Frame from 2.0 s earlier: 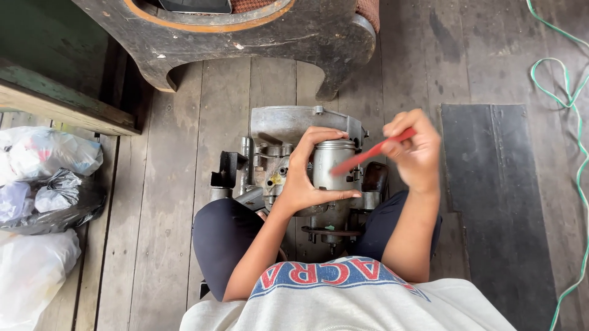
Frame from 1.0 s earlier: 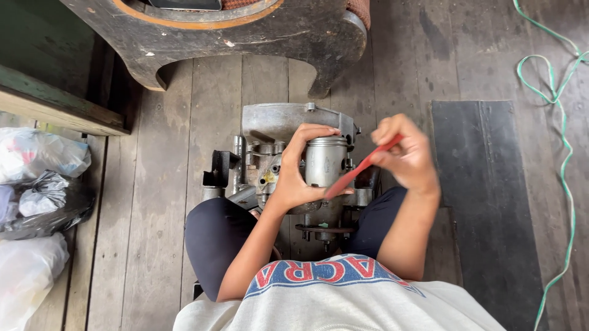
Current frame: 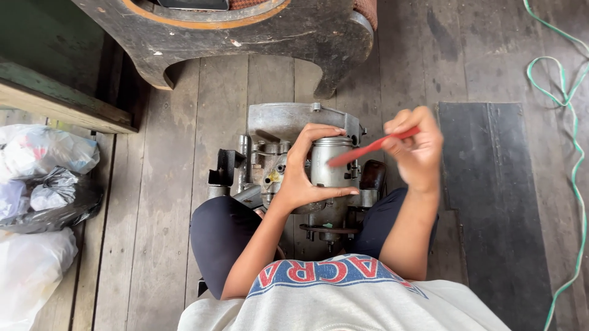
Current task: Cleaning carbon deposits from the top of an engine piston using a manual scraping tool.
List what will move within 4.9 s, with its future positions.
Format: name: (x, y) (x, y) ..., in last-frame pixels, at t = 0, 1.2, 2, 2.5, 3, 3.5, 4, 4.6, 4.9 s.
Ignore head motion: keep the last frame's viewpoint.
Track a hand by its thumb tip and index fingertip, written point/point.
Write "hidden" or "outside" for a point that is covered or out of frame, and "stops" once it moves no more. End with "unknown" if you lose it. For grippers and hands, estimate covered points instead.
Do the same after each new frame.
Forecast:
red-handled wire brush: (374, 147) (358, 159) (358, 163) (372, 151) (372, 142) (381, 131) (367, 145) (358, 154) (361, 156)
right hand: (380, 140)/(397, 134) (363, 153)/(378, 141) (363, 153)/(379, 143) (377, 139)/(395, 134) (380, 136)/(393, 132) (387, 125)/(401, 125) (371, 138)/(384, 134) (363, 134)/(379, 132) (363, 139)/(379, 134)

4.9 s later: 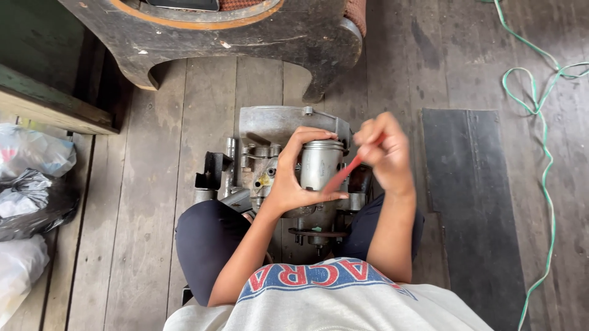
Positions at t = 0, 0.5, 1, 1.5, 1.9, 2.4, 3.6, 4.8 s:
red-handled wire brush: (356, 162) (349, 173) (361, 154) (359, 162) (345, 174) (356, 157) (358, 148) (374, 138)
left hand: (350, 192)/(330, 138) (350, 193)/(331, 139) (353, 193)/(333, 139) (352, 195)/(333, 140) (351, 194)/(331, 139) (352, 192)/(334, 139) (336, 191)/(318, 128) (350, 192)/(331, 137)
right hand: (359, 146)/(374, 142) (350, 157)/(365, 150) (367, 136)/(374, 137) (360, 148)/(368, 147) (342, 170)/(353, 159) (346, 153)/(361, 148) (335, 154)/(351, 146) (355, 147)/(356, 147)

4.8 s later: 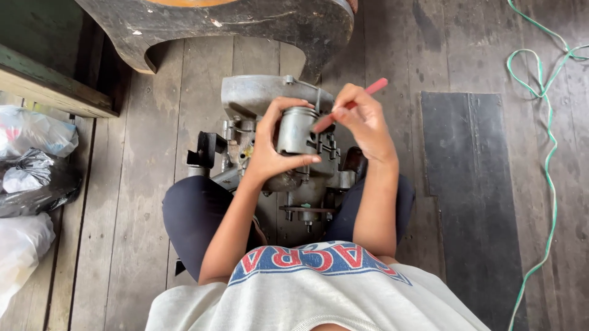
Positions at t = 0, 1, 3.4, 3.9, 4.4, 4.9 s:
silver metal piston: (298, 131) (304, 167) hidden hidden (326, 166) (323, 174)
red-handled wire brush: (348, 106) (327, 165) hidden hidden (349, 153) (354, 147)
left hand: (323, 160)/(305, 105) (324, 191)/(293, 145) unknown
right hand: (328, 114)/(331, 116) (328, 168)/(327, 162) unknown

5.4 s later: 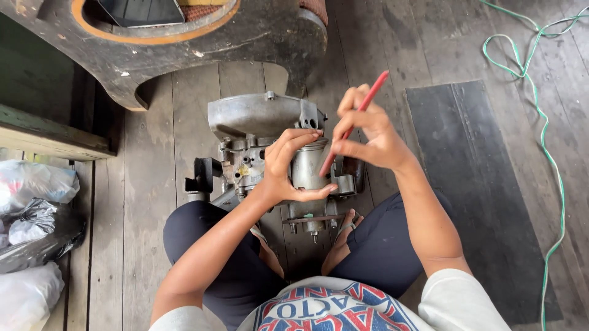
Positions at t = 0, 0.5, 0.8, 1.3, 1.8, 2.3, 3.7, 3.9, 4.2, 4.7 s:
red-handled wire brush: (353, 123) (349, 120) (355, 113) (347, 122) (338, 146) (356, 125) (341, 127) (348, 120) (337, 137) (338, 144)
right hand: (329, 149)/(336, 146) (323, 147)/(329, 144) (327, 139)/(335, 133) (320, 148)/(334, 138) (311, 171)/(331, 152) (331, 153)/(348, 135) (334, 154)/(321, 106) (340, 148)/(330, 95) (328, 163)/(320, 111) (323, 170)/(314, 124)

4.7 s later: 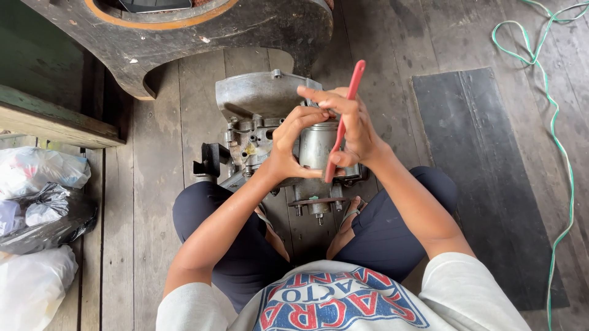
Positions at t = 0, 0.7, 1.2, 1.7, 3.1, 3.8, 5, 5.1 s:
red-handled wire brush: (344, 121) (347, 109) (341, 120) (357, 100) (351, 112) (354, 104) (355, 107) (363, 98)
right hand: (329, 148)/(321, 102) (330, 152)/(321, 90) (330, 160)/(316, 97) (339, 138)/(332, 82) (331, 158)/(322, 94) (334, 149)/(326, 87) (330, 146)/(329, 91) (337, 136)/(336, 81)

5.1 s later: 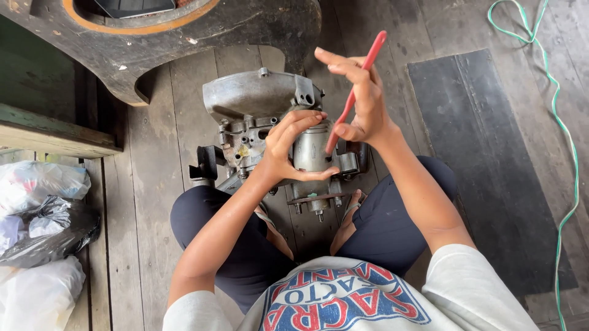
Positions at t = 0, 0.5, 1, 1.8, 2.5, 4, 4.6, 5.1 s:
red-handled wire brush: (354, 93) (341, 102) (332, 121) (337, 110) (360, 86) (341, 102) (358, 75) (341, 89)
right hand: (330, 133)/(326, 77) (323, 149)/(311, 87) (319, 157)/(305, 106) (329, 157)/(310, 92) (345, 122)/(352, 81) (318, 146)/(335, 97) (332, 121)/(345, 73) (320, 134)/(328, 91)

